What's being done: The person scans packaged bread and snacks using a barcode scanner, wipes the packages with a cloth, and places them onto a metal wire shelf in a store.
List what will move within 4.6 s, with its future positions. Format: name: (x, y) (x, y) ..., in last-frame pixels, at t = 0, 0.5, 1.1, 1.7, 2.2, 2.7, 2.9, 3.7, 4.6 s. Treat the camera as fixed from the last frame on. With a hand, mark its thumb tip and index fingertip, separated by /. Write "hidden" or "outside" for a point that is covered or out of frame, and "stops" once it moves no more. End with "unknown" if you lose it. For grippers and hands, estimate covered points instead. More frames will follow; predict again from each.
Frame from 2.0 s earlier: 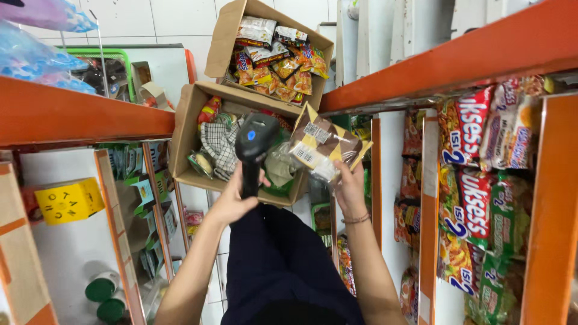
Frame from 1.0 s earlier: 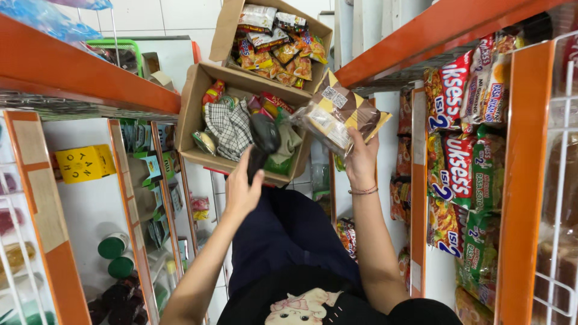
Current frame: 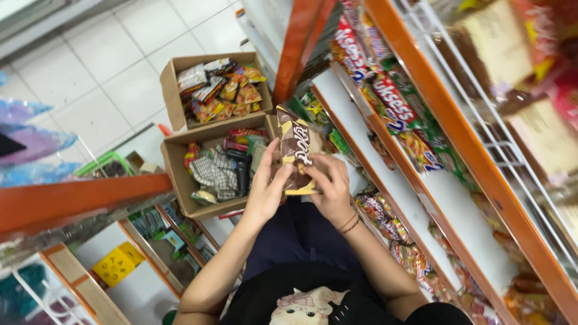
brown checkered Aoka bread pack: (295, 152) (377, 199) (500, 238) outside outside outside outside outside outside
left hand: (289, 166)/(278, 139) (337, 206)/(365, 170) (445, 244)/(481, 186) outside outside outside outside outside outside
right hand: (312, 186)/(309, 170) (379, 206)/(422, 177) (496, 249)/(511, 234) outside outside outside outside outside outside

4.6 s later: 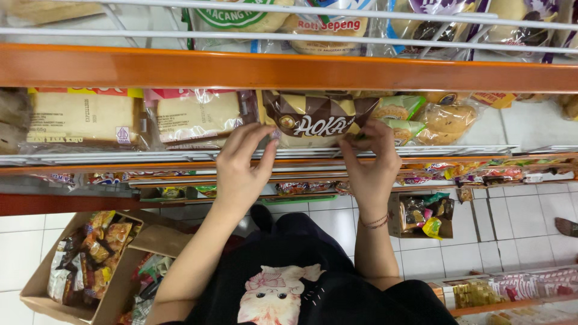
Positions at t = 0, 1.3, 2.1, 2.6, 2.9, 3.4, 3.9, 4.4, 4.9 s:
black barcode scanner: hidden (114, 304) (139, 300) (130, 303) (127, 309) (121, 313) (115, 324) outside outside
brown checkered Aoka bread pack: (316, 122) (358, 121) stops
pink Aoka bread pack: hidden hidden (141, 277) (141, 277) (141, 277) (141, 277) (138, 292) (106, 302) (139, 288)
left hand: (274, 141)/(271, 128) (190, 230)/(185, 227) (171, 298)/(159, 304) (159, 297)/(148, 301) (154, 304)/(147, 305) (151, 306)/(146, 305) (149, 313)/(139, 319) (144, 318)/(137, 317) outside/(106, 317)
right hand: (343, 141)/(366, 125) (224, 216)/(225, 210) (151, 280)/(145, 278) (145, 285)/(138, 284) (146, 280)/(141, 279) (158, 272)/(158, 268) (143, 284)/(143, 283) (121, 282)/(120, 282) (120, 246)/(116, 245)

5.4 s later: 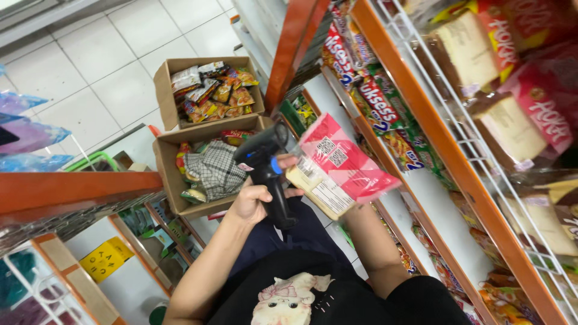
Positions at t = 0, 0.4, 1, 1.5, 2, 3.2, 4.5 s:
black barcode scanner: (268, 170) (267, 153) (280, 169) (296, 180) (274, 173) (220, 162) (220, 162)
pink Aoka bread pack: (339, 168) (333, 136) (348, 127) (345, 125) (342, 126) (274, 147) (470, 184)
left hand: (266, 198)/(289, 159) (279, 187)/(281, 144) (297, 188)/(287, 169) (309, 202)/(297, 174) (286, 191)/(272, 171) (269, 175)/(255, 158) (416, 179)/(430, 137)
right hand: (346, 137)/(322, 128) (394, 162)/(350, 138) (355, 148)/(364, 130) (353, 144)/(360, 127) (349, 143)/(360, 129) (284, 159)/(296, 138) (447, 219)/(483, 186)

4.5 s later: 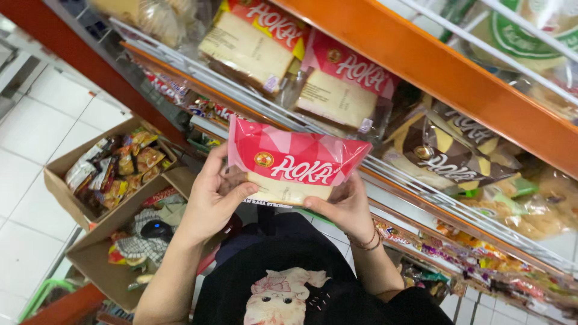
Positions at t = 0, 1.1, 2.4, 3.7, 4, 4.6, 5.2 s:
pink Aoka bread pack: (294, 165) (364, 89) (344, 85) stops
round bun pack with green label: (142, 281) (142, 281) (142, 281) (136, 286) (132, 262) (178, 216) (304, 215)
left hand: (255, 185)/(244, 143) (308, 120)/(303, 97) (288, 139)/(285, 122) (143, 286)/(119, 285) (133, 275)/(114, 268) (150, 248)/(122, 239) (301, 234)/(275, 200)
right hand: (306, 201)/(321, 154) (368, 148)/(378, 141) (315, 175)/(319, 166) (155, 261)/(150, 261) (147, 245)/(148, 250) (184, 222)/(174, 199) (317, 239)/(338, 188)

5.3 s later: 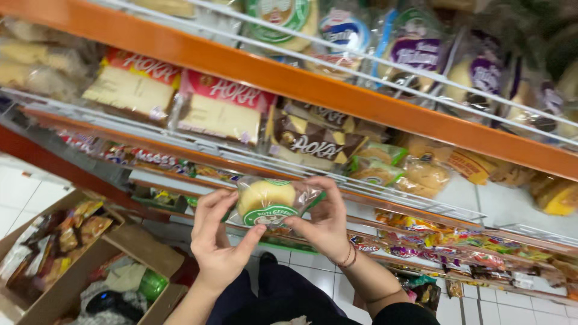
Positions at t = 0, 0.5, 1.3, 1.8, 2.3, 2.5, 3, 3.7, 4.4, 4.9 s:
round bun pack with green label: (269, 205) (504, 52) (488, 19) (464, 32) stops
round bun pack with green label: outside outside outside outside outside outside outside (121, 320) (65, 285) (102, 226)
left hand: (262, 225)/(237, 196) (436, 77)/(442, 53) (490, 25)/(475, 17) (464, 28)/(470, 3) (304, 193)/(303, 185) (249, 234)/(245, 230) (152, 312)/(152, 310) (125, 319)/(129, 319) (105, 286)/(91, 288) (103, 240)/(86, 224)
right hand: (285, 222)/(304, 179) (497, 102)/(545, 93) (524, 50)/(525, 42) (557, 31)/outside (445, 175)/(452, 165) (301, 187)/(306, 174) (127, 251)/(123, 247) (136, 294)/(135, 292) (87, 285)/(80, 273) (123, 222)/(122, 211)

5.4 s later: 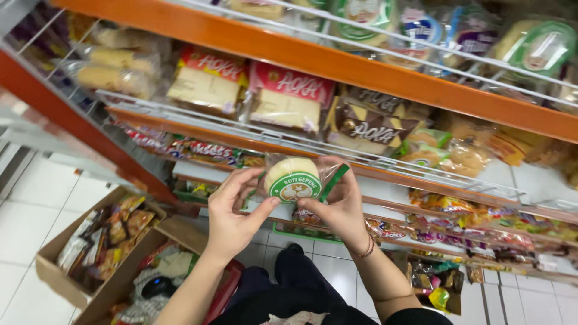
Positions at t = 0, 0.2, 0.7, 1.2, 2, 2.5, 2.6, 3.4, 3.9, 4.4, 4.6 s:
round bun pack with green label: (296, 181) (361, 166) outside outside outside outside outside hidden hidden hidden hidden
red and yellow snack pack: (127, 318) (127, 318) (127, 318) (127, 318) (127, 318) (127, 318) (127, 318) (127, 318) (127, 318) (127, 318) (118, 311)
left hand: (275, 200)/(261, 168) (326, 183)/(313, 160) (520, 141)/(566, 117) outside outside outside (565, 114)/outside (241, 248)/(238, 241) (176, 315)/(170, 315) (162, 296)/(153, 303) (158, 298)/(147, 305)
right hand: (299, 203)/(318, 159) (357, 186)/(382, 156) (555, 148)/outside outside outside outside outside (234, 210)/(232, 206) (155, 288)/(152, 287) (159, 296)/(155, 296) (158, 294)/(155, 294)

